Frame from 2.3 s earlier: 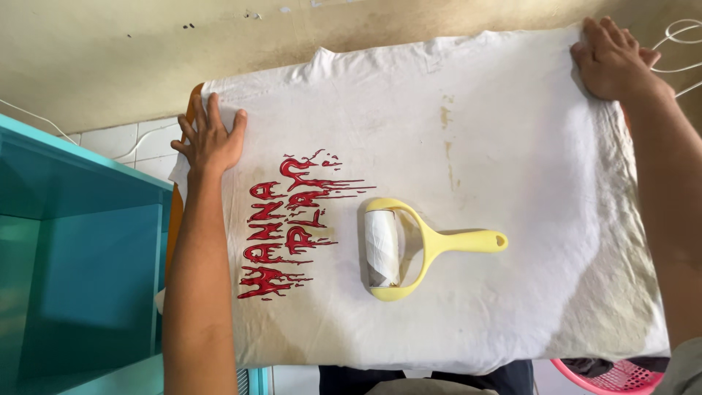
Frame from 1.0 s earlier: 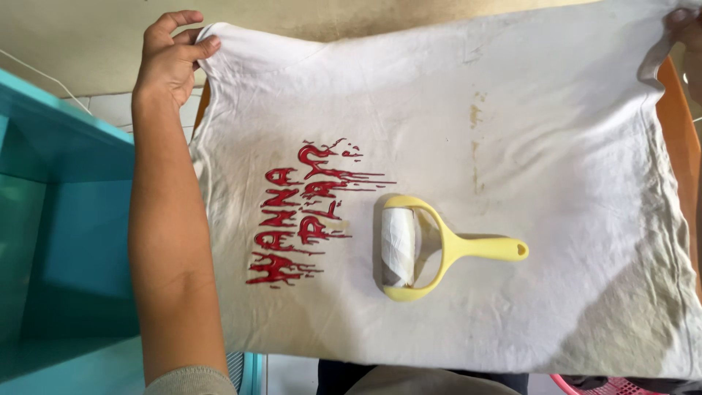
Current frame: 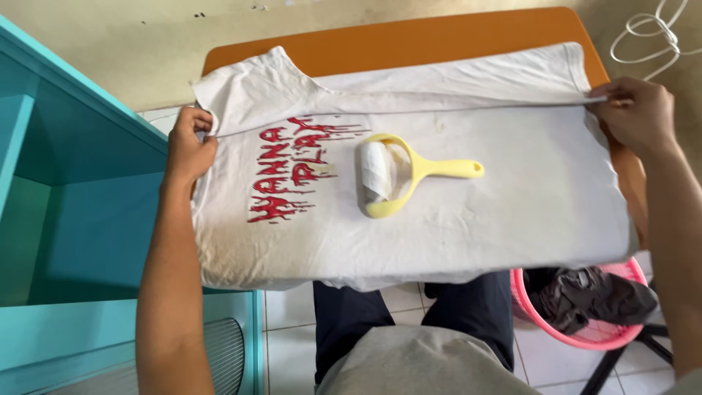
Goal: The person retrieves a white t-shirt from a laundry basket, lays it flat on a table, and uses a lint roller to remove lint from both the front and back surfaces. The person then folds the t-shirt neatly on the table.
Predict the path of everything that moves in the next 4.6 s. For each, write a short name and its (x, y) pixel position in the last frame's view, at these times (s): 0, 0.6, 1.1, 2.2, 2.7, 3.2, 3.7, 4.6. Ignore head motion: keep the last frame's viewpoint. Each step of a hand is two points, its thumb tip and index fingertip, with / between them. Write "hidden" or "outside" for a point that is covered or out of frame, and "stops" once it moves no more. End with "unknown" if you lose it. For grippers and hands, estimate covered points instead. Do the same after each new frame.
left hand: (212, 132)/(208, 116) (228, 130)/(219, 125) (242, 109)/(237, 99) (283, 210)/(290, 186) (191, 74)/(193, 85) (208, 99)/(204, 79) (193, 94)/(187, 88) (220, 141)/(195, 147)
right hand: (598, 104)/(598, 96) (615, 96)/(605, 91) (610, 101)/(600, 95) (622, 94)/(612, 85) (645, 80)/(636, 74) (583, 42)/(588, 40) (591, 38)/(597, 41) (580, 88)/(605, 87)

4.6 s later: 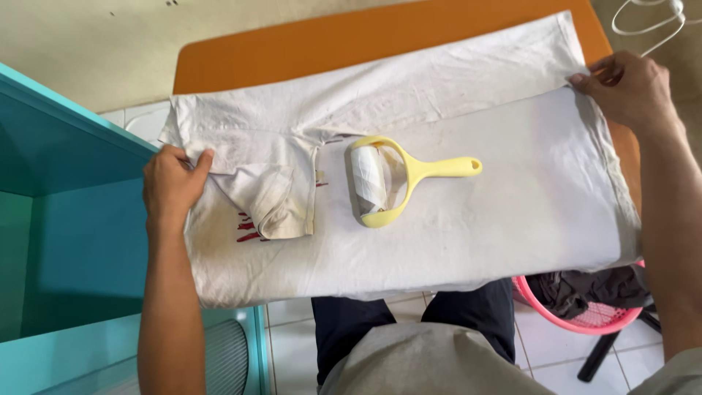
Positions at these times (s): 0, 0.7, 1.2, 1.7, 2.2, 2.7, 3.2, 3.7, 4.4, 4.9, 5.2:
white t-shirt with red print: (400, 178) (400, 180) (399, 178) (399, 183) (403, 181) (410, 189) (413, 183) (404, 183) (398, 184) (402, 185) (412, 180)
left hand: (209, 155)/(184, 163) (179, 143)/(162, 134) (213, 176)/(190, 148) (200, 181)/(190, 163) (219, 148)/(213, 142) (205, 112)/(199, 106) (191, 88)/(193, 87) (230, 95)/(221, 87) (279, 153)/(288, 146) (287, 164)/(283, 157) (221, 72)/(219, 67)
right hand: (574, 84)/(600, 82) (595, 90)/(611, 79) (589, 81)/(602, 70) (602, 81)/(608, 70) (603, 64)/(618, 58) (568, 36)/(577, 26) (587, 31)/(596, 34) (596, 61)/(615, 42) (611, 93)/(612, 91) (607, 90)/(612, 86) (596, 33)/(588, 24)

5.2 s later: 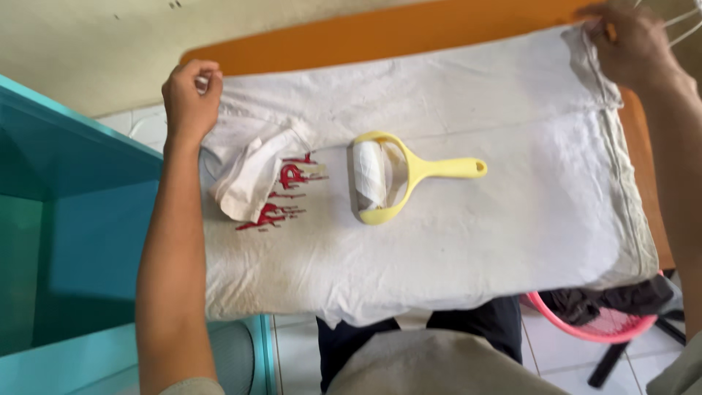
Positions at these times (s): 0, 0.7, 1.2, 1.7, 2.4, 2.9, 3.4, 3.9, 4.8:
white t-shirt with red print: (411, 181) (414, 185) (413, 182) (401, 182) (394, 183) (400, 179) (394, 178) (392, 177) (399, 176)
left hand: (218, 76)/(216, 70) (183, 94)/(176, 94) (191, 99)/(176, 90) (225, 182)/(215, 178) (208, 228)/(202, 234) (207, 238)/(209, 221) (180, 217)/(190, 207) (171, 214)/(181, 207) (148, 159)/(163, 168)
right hand: (597, 29)/(587, 20) (566, 35)/(577, 28) (572, 36)/(580, 22) (433, 80)/(431, 62) (285, 210)/(272, 193) (274, 210)/(255, 200) (256, 214)/(256, 203) (261, 203)/(249, 197) (340, 152)/(327, 137)

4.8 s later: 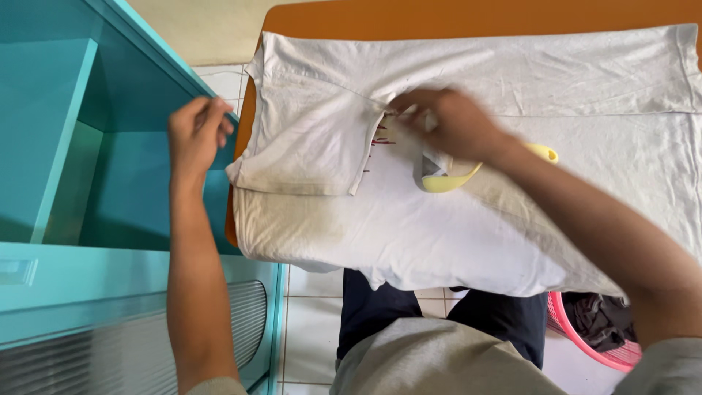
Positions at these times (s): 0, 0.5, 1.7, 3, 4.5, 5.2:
white t-shirt with red print: (466, 165) (465, 176) (449, 169) stops
yellow lint roller: (466, 165) (466, 165) (466, 165) (419, 83) (641, 83) (451, 59)
left hand: (222, 101)/(232, 113) (261, 41)/(252, 39) (321, 80)/(287, 51) (364, 102)/(363, 71) (381, 99)/(372, 68) (384, 100)/(377, 69)
right hand: (410, 130)/(400, 113) (686, 42)/(678, 37) (642, 64)/(656, 29) (424, 72)/(420, 49) (665, 77)/(670, 57) (458, 42)/(453, 31)

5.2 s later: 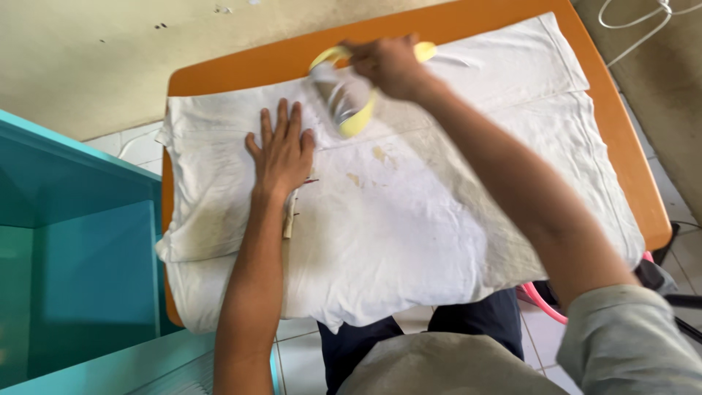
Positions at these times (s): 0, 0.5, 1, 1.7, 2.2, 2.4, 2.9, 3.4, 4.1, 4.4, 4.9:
white t-shirt with red print: (389, 189) (389, 189) (389, 189) (389, 189) (389, 189) (389, 189) (389, 189) (389, 189) (375, 194) (370, 200) (349, 199)
yellow lint roller: (353, 86) (503, 35) (533, 35) (583, 35) (341, 97) (294, 98) (243, 93) (268, 90) (279, 100) (275, 139) (204, 152)
left hand: (308, 135)/(294, 107) (305, 137)/(291, 108) (303, 138)/(290, 109) (300, 135)/(286, 106) (248, 155)/(225, 133) (231, 161)/(201, 144) (240, 158)/(194, 147) (199, 167)/(168, 162) (192, 171)/(171, 165) (189, 201)/(168, 210) (178, 258)/(162, 267)
right hand: (360, 64)/(353, 54) (513, 16)/(511, 3) unknown

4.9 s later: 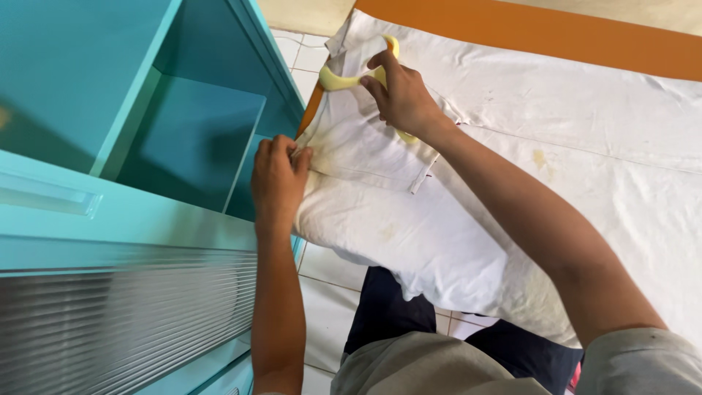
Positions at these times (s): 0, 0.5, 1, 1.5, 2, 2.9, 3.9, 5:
white t-shirt with red print: (510, 181) (515, 192) (513, 192) (519, 198) (523, 203) (517, 195) (533, 201) (528, 200)
yellow lint roller: (362, 68) (406, 122) (396, 131) (400, 196) (411, 192) (404, 106) (519, 232) (523, 243)
left hand: (312, 149)/(293, 149) (310, 154)/(302, 153) (304, 148)/(297, 140) (302, 150)/(307, 144) (304, 154)/(310, 154) (321, 155)/(311, 149) (327, 147)/(321, 126) (310, 129)/(321, 121)
right hand: (364, 81)/(374, 66) (412, 136)/(429, 136) (408, 189)/(410, 116) (426, 202)/(402, 154) (436, 200)/(407, 148) (424, 129)/(423, 90) (539, 217)/(523, 174) (429, 160)/(423, 153)

